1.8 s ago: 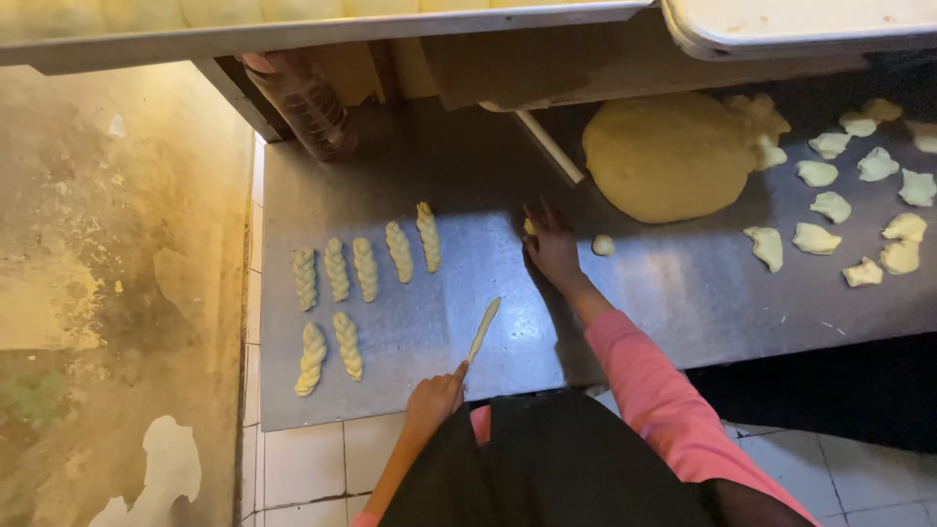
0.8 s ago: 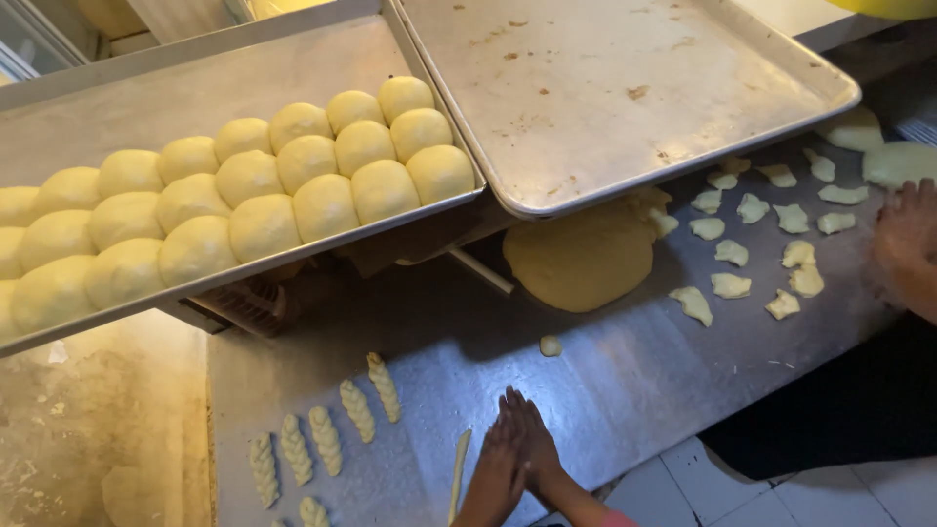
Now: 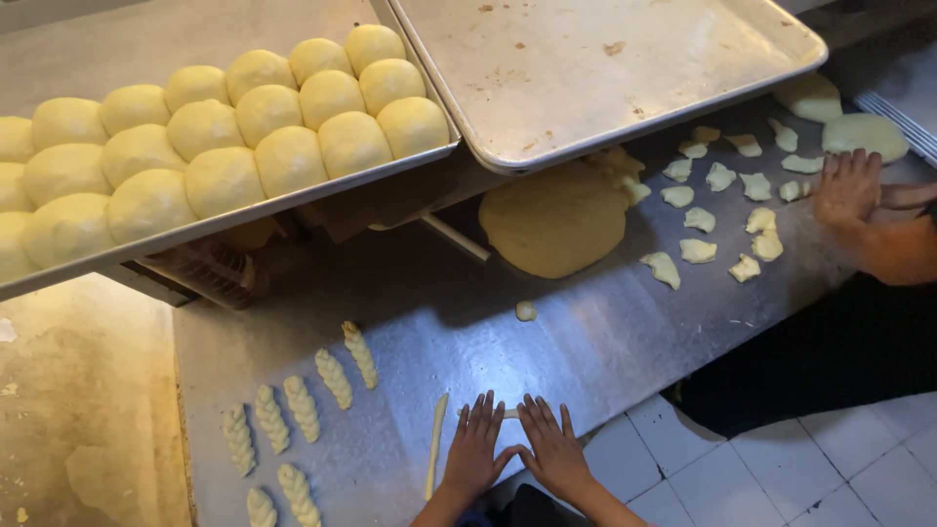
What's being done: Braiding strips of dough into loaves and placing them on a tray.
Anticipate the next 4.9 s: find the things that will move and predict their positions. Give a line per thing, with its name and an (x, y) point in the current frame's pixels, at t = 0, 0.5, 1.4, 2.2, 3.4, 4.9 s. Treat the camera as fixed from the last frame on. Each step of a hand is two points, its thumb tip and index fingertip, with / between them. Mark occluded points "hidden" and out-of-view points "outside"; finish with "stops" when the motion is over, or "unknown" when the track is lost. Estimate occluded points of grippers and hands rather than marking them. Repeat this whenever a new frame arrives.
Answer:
dough strand worked into a braid: (436, 444) (436, 444) (446, 427) (440, 420) stops
dough strand: (511, 414) (510, 387) (475, 418) (480, 440) stops
dough strand: (526, 310) (526, 310) (526, 310) hidden hidden (534, 374)
left hand: (518, 448)/(500, 402) (508, 372)/(500, 344) (462, 373)/(454, 371) (433, 379)/(408, 358) (510, 361)/(498, 323) (505, 395)/(495, 362)
right hand: (520, 448)/(523, 407) (511, 371)/(532, 340) (489, 449)/(498, 440) (520, 310)/(515, 296) (477, 365)/(481, 327) (525, 380)/(535, 348)

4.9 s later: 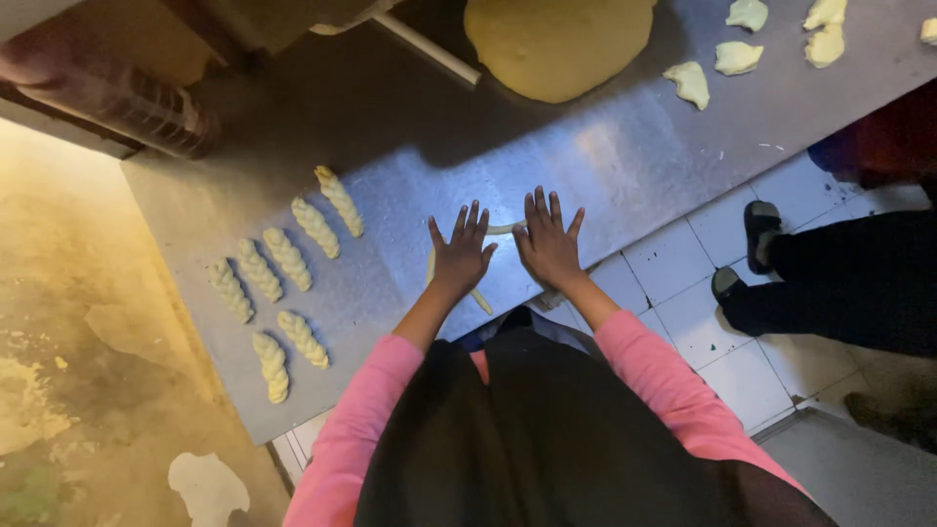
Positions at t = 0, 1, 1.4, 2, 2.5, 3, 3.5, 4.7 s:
dough strand worked into a braid: (432, 268) (454, 273) (454, 270) (454, 254) (443, 248) (466, 270) (459, 266) (442, 275)
dough strand: (480, 300) (476, 278) (477, 274) (488, 260) hidden hidden hidden hidden
dough strand: (499, 230) (393, 329) (371, 335) (292, 311) (292, 311) hidden hidden hidden
left hand: (495, 247)/(484, 212) (471, 334)/(463, 322) (464, 335)/(457, 316) (427, 263)/(420, 263) (412, 250)/(406, 247) (472, 298)/(469, 292) (423, 295)/(423, 286) (425, 310)/(422, 292)
right hand: (516, 231)/(529, 195) (454, 240)/(461, 221) (450, 231)/(477, 196) (497, 262)/(505, 260) (439, 290)/(448, 278) (499, 256)/(492, 261) (459, 276)/(457, 273) (451, 314)/(453, 292)

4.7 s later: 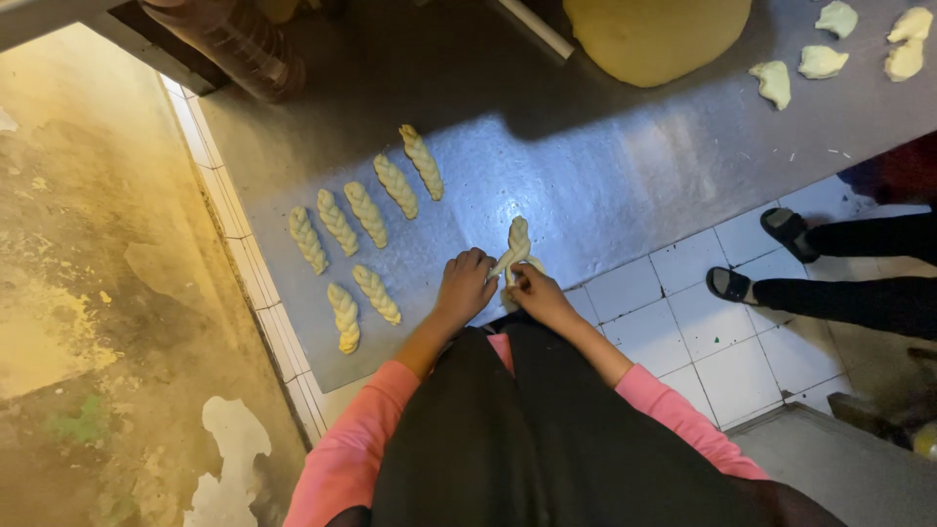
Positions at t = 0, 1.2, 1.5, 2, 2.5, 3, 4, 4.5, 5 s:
dough strand worked into a braid: (517, 249) (540, 247) (564, 250) (564, 250) (564, 250) (541, 217) (546, 217) (540, 220) (536, 220)
left hand: (494, 281)/(494, 263) (527, 278)/(525, 272) (575, 182)/(576, 170) (550, 166)/(549, 144) (533, 198)/(530, 174) (527, 258)/(513, 246) (525, 264)/(543, 239) (524, 262)/(538, 247) (533, 264)/(531, 258)
right hand: (512, 289)/(514, 267) (601, 222)/(609, 237) (600, 223)/(612, 244) (607, 237)/(620, 261) (585, 245)/(597, 245) (549, 254)/(558, 240) (559, 258)/(566, 239) (542, 262)/(554, 247) (535, 280)/(539, 267)

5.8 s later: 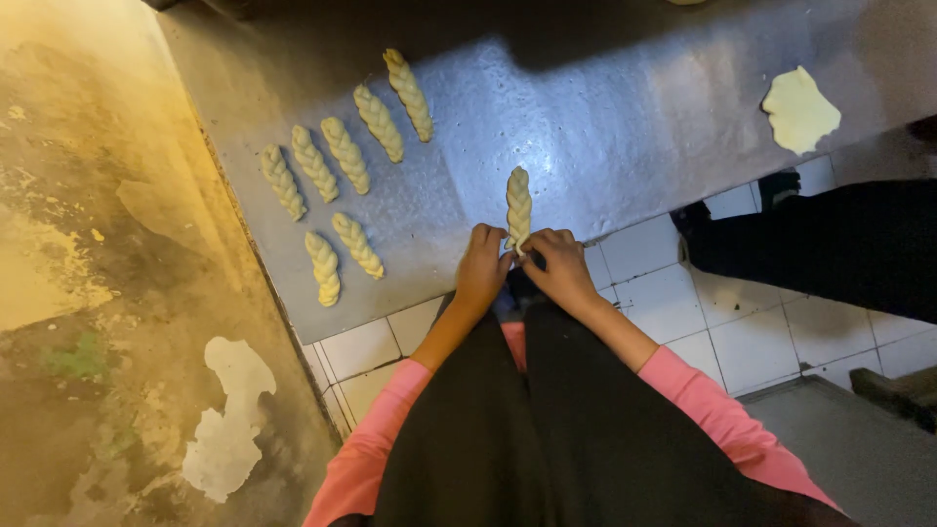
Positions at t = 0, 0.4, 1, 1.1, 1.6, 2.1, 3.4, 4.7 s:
dough strand worked into a braid: (518, 208) (519, 207) (523, 208) (525, 207) (521, 212) (445, 225) (377, 227) (377, 227)
left hand: (511, 255)/(504, 234) (515, 251)/(511, 246) (516, 286)/(520, 261) (513, 288)/(521, 264) (527, 167)/(526, 164) (452, 187)/(447, 177) (422, 122)/(420, 103) (605, 111)/(606, 107)
right hand: (524, 260)/(526, 249) (534, 277)/(519, 253) (530, 265)/(524, 256) (533, 271)/(520, 253) (515, 266)/(519, 260) (457, 272)/(458, 258) (556, 198)/(549, 189) outside

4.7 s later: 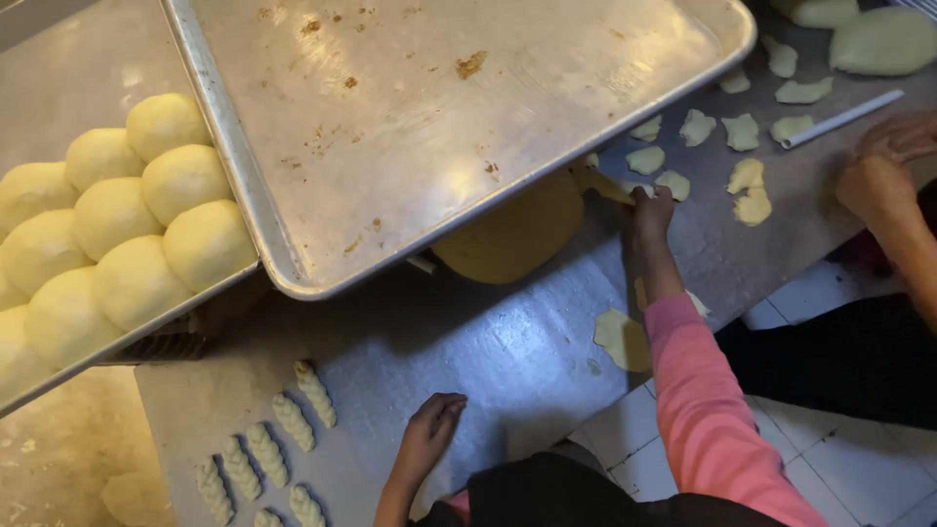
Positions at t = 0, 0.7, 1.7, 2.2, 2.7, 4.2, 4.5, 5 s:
small dough piece: (612, 187) (583, 431) (482, 467) (489, 416) (451, 395) stops
small dough piece: hidden hidden hidden (427, 461) (377, 390) (372, 404) stops
small dough piece: hidden hidden hidden hidden hidden (519, 403) (493, 422) (480, 429)
left hand: (457, 409)/(462, 400) (585, 477)/(579, 407) (462, 507)/(455, 498) (431, 457)/(429, 450) (390, 400)/(387, 373) (514, 430)/(518, 403) (488, 434)/(497, 415) (486, 444)/(481, 422)
right hand: (636, 186)/(645, 181) (585, 434)/(600, 422) (475, 496)/(475, 482) (484, 416)/(494, 411) (452, 404)/(446, 388) (532, 414)/(508, 392) (513, 418)/(505, 426) (492, 421)/(489, 425)

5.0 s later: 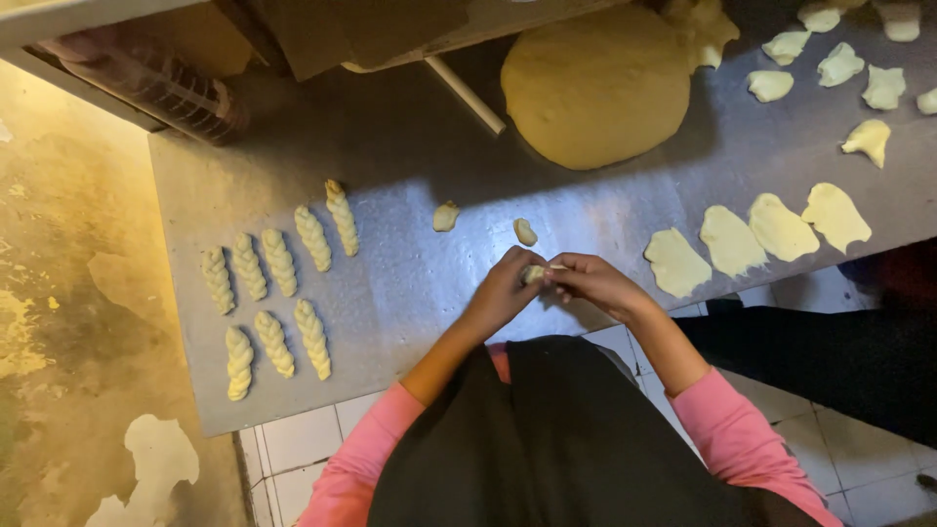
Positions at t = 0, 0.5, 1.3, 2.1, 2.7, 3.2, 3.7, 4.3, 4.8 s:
small dough piece: (539, 274) (523, 274) (524, 282) (543, 276) (598, 227) (569, 232) stops
small dough piece: hidden hidden hidden hidden (469, 244) (488, 239) (491, 226) (484, 237) (498, 222)
left hand: (543, 285)/(544, 265) (490, 265)/(513, 266) (532, 298)/(517, 269) (527, 295)/(525, 282) (454, 241)/(471, 236) (490, 253)/(483, 227) (500, 270)/(487, 230) (489, 280)/(497, 249) (455, 305)/(453, 294)
right hand: (551, 271)/(544, 277) (553, 267)/(540, 271) (520, 290)/(511, 282) (534, 282)/(539, 276) (614, 220)/(608, 224) (563, 255)/(571, 224) (551, 247)/(558, 212) (701, 105)/(702, 98) (749, 74)/(749, 63)

